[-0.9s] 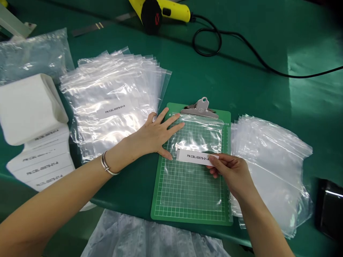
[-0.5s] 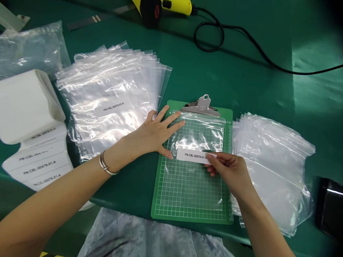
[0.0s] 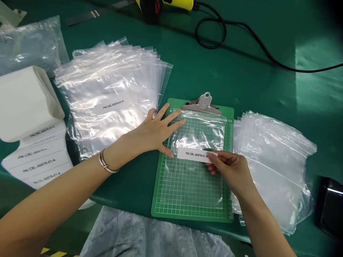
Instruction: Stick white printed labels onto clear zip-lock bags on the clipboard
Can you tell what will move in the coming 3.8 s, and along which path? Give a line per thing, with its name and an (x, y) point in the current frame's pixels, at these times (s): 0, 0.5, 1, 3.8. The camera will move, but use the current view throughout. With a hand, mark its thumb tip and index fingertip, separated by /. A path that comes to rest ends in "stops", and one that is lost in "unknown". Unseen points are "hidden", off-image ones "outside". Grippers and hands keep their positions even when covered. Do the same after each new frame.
white printed label: (197, 155) (196, 155) (198, 154) (114, 103)
clear zip-lock bag: (195, 165) (195, 165) (195, 165) (107, 111)
black smartphone: (331, 208) (331, 208) (331, 208) outside
right hand: (206, 154)/(203, 154) (204, 152)/(201, 154) (205, 151)/(202, 161) outside

